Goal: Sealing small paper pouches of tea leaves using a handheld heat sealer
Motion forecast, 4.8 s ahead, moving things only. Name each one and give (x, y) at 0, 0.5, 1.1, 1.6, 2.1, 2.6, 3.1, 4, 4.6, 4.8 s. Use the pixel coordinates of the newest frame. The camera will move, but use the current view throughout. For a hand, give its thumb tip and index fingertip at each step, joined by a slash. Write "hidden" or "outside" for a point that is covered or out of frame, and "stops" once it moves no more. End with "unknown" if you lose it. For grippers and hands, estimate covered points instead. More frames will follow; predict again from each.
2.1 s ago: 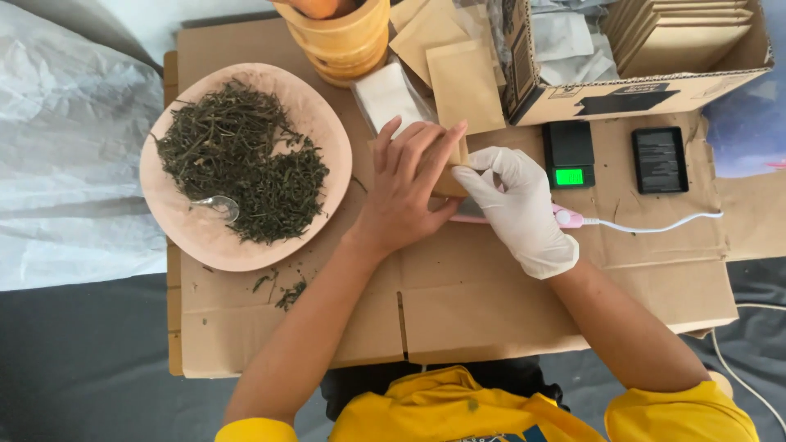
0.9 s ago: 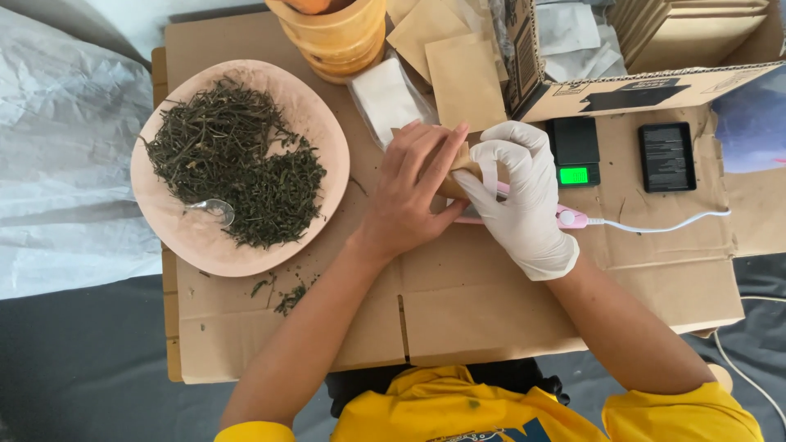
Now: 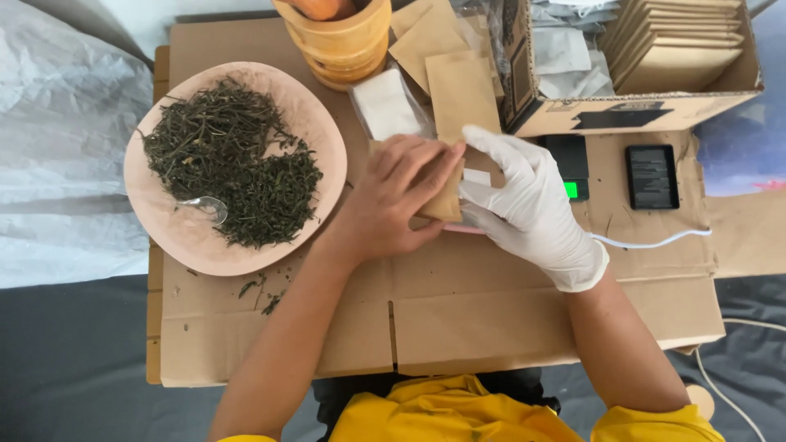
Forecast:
brown paper pouch: (430, 187) (435, 189) (439, 187) (443, 182) (438, 171) (437, 174) (446, 195) (444, 198) (418, 186) (414, 189)
left hand: (456, 217)/(463, 151) (452, 222)/(474, 165) (471, 216)/(474, 150) (404, 177)/(443, 130) (377, 173)/(409, 112) (380, 170)/(410, 123) (413, 188)/(444, 146) (438, 206)/(452, 150) (438, 182)/(423, 142) (436, 178)/(419, 142)
right hand: (460, 195)/(457, 170) (456, 201)/(458, 119) (461, 210)/(480, 133) (443, 213)/(494, 212) (470, 188)/(463, 173) (465, 208)/(475, 111) (496, 206)/(489, 111) (483, 198)/(484, 127) (466, 185)/(470, 152) (460, 206)/(471, 156)

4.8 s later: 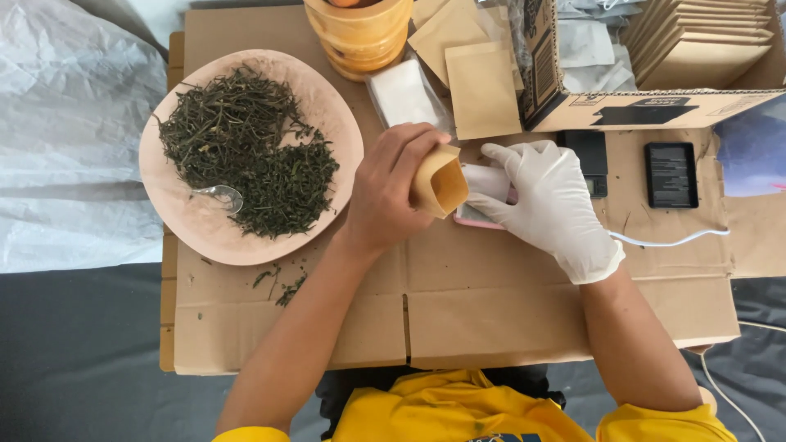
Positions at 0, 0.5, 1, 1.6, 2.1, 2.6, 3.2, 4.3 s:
brown paper pouch: (437, 182) (420, 194) (441, 164) (438, 158) (437, 157) (438, 158) (440, 160) (445, 160)
filled white tea bag: (484, 193) (488, 197) (558, 113) (556, 98) (544, 115) (536, 122) (536, 124) (582, 119)
left hand: (459, 171)/(445, 133) (466, 184)/(434, 140) (469, 165)/(430, 126) (463, 167)/(429, 118) (453, 159)/(427, 113) (451, 158)/(429, 112) (449, 160)/(434, 118) (456, 162)/(442, 117)
right hand: (477, 201)/(490, 150) (488, 191)/(496, 172) (542, 109)/(542, 105) (523, 147)/(522, 140) (516, 147)/(518, 139) (517, 149)/(518, 140) (495, 154)/(499, 143) (475, 163)/(494, 138)

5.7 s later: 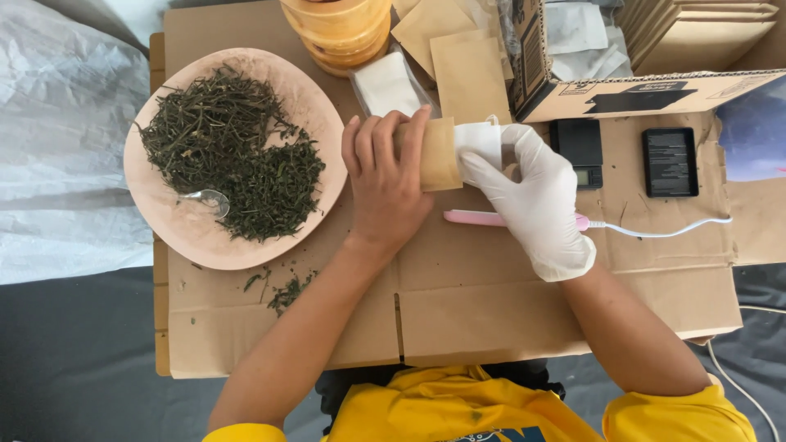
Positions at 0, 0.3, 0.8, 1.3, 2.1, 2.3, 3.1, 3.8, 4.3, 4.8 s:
brown paper pouch: (431, 156) (438, 159) (443, 164) (451, 176) (448, 175) (444, 171) (450, 177) (433, 164) stops
filled white tea bag: (473, 147) (479, 147) (478, 154) (485, 165) hidden hidden hidden hidden hidden hidden
left hand: (441, 155)/(426, 110) (447, 159)/(433, 112) (459, 167)/(445, 121) (471, 178)/(461, 131) (478, 187)/(457, 130) (476, 184)/(453, 125) (479, 191)/(460, 133) (455, 164)/(433, 111) (455, 167)/(432, 110) (459, 167)/(425, 108)
right hand: (456, 159)/(478, 150) (463, 162)/(488, 137) (467, 160)/(481, 113) (464, 172)/(473, 110) (459, 183)/(455, 132) (466, 178)/(464, 124) (463, 178)/(458, 131) (463, 163)/(468, 124) (467, 175)/(463, 172) (476, 184)/(453, 169)

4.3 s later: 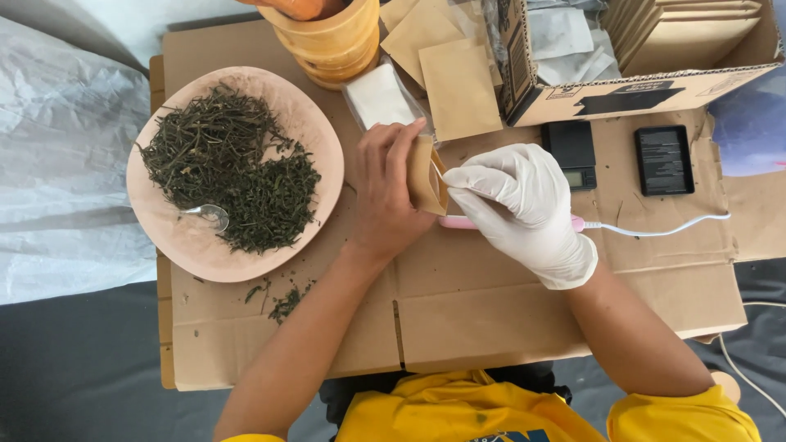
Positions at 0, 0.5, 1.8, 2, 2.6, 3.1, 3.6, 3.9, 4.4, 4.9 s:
left hand: (446, 175)/(419, 121) (451, 175)/(413, 119) (446, 169)/(404, 120) (446, 170)/(404, 119) (443, 171)/(408, 119) (476, 209)/(409, 122) (447, 172)/(408, 121) (446, 174)/(411, 122) (453, 178)/(405, 121) (443, 169)/(386, 119)
right hand: (456, 183)/(452, 180) (464, 192)/(441, 178) (426, 217)/(458, 158) (429, 214)/(451, 164) (425, 215)/(434, 168) (429, 212)/(432, 159) (432, 213)/(433, 158) (424, 220)/(430, 156) (429, 212)/(431, 157) (419, 203)/(443, 166)

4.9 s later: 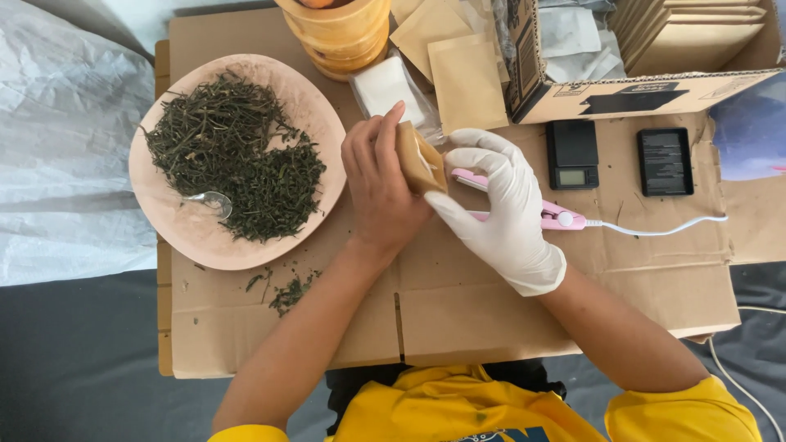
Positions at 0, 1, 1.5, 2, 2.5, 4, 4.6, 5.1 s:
brown paper pouch: (420, 158) (433, 160) (421, 181) (427, 178) (429, 172) (438, 228) (442, 227) (450, 204)
left hand: (451, 162)/(397, 109) (467, 189)/(408, 124) (461, 175)/(404, 127) (458, 174)/(421, 125) (469, 180)/(407, 120) (425, 181)/(433, 173) (420, 174)/(434, 172) (435, 170)/(438, 146)
right hand: (426, 194)/(451, 158) (453, 172)/(456, 161) (429, 219)/(430, 179) (428, 213)/(426, 165) (450, 176)/(456, 159) (459, 181)/(460, 163) (464, 182)/(462, 167) (466, 165)/(464, 156)

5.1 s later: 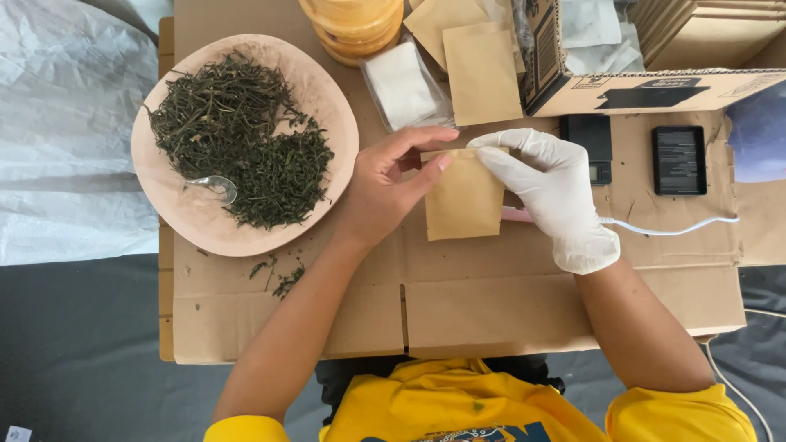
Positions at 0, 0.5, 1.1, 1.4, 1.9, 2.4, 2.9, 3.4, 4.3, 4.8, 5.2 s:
brown paper pouch: (463, 194) (429, 161) (426, 158) (429, 159) (442, 174) (457, 189) (453, 198) (453, 203) (446, 216) (440, 216) (436, 191)
left hand: (450, 158)/(454, 134) (392, 123)/(398, 117) (388, 122)/(393, 117) (394, 123)/(400, 118) (411, 134)/(419, 130) (451, 158)/(454, 151) (434, 153)/(445, 160) (460, 160)/(458, 153) (438, 155)/(455, 123) (463, 174)/(460, 164) (439, 148)/(436, 138)
right hand: (481, 155)/(480, 145) (444, 204)/(444, 195) (439, 199)/(437, 183) (444, 196)/(442, 179) (441, 192)/(445, 170) (470, 152)/(471, 145) (482, 157)/(475, 155) (473, 158)/(473, 156) (484, 185)/(495, 176) (461, 184)/(471, 178) (469, 159)/(474, 160)

